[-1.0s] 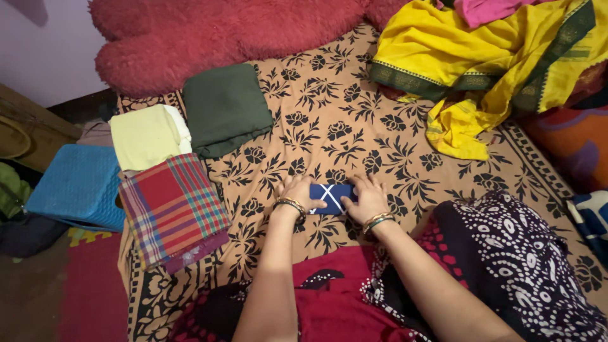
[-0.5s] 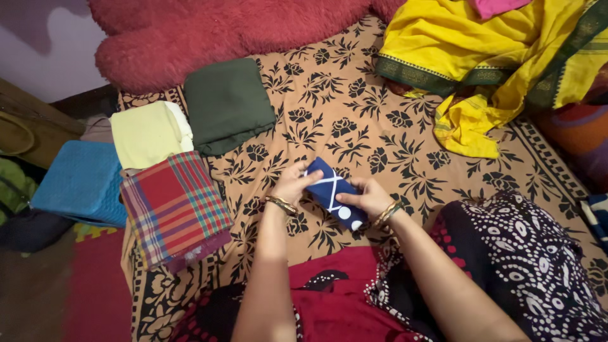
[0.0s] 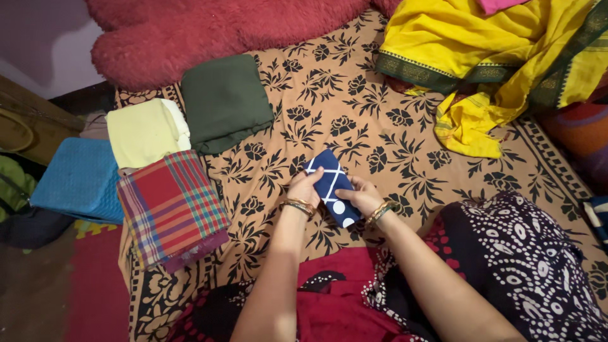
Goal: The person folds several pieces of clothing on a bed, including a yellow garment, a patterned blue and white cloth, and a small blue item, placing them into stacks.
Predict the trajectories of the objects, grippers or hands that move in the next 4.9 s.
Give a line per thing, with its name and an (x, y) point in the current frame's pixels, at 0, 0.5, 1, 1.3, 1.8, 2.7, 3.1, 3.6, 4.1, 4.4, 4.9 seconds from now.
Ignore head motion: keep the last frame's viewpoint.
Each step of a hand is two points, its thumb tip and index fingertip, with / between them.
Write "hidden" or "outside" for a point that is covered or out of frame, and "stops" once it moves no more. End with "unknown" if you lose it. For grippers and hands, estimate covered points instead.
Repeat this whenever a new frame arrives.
small blue and white patterned cloth: (333, 188) (323, 183) (321, 184) (322, 184) (324, 185) (305, 157) (242, 161) (244, 175) (227, 172) (233, 175) (230, 166)
left hand: (321, 167)/(323, 162) (322, 172)/(318, 171) (313, 174)/(301, 165) (330, 187)/(330, 164) (326, 194)/(298, 159) (276, 137)/(276, 146) (174, 160)/(178, 165) (186, 174)/(194, 170) stops
right hand: (337, 193)/(337, 183) (334, 196)/(333, 169) (321, 203)/(328, 173) (332, 191)/(334, 169) (336, 189)/(346, 175) (302, 146)/(301, 150) (241, 153)/(238, 155) (243, 172)/(239, 170) (239, 173)/(230, 168) (242, 167)/(250, 161) (234, 186)/(226, 165)

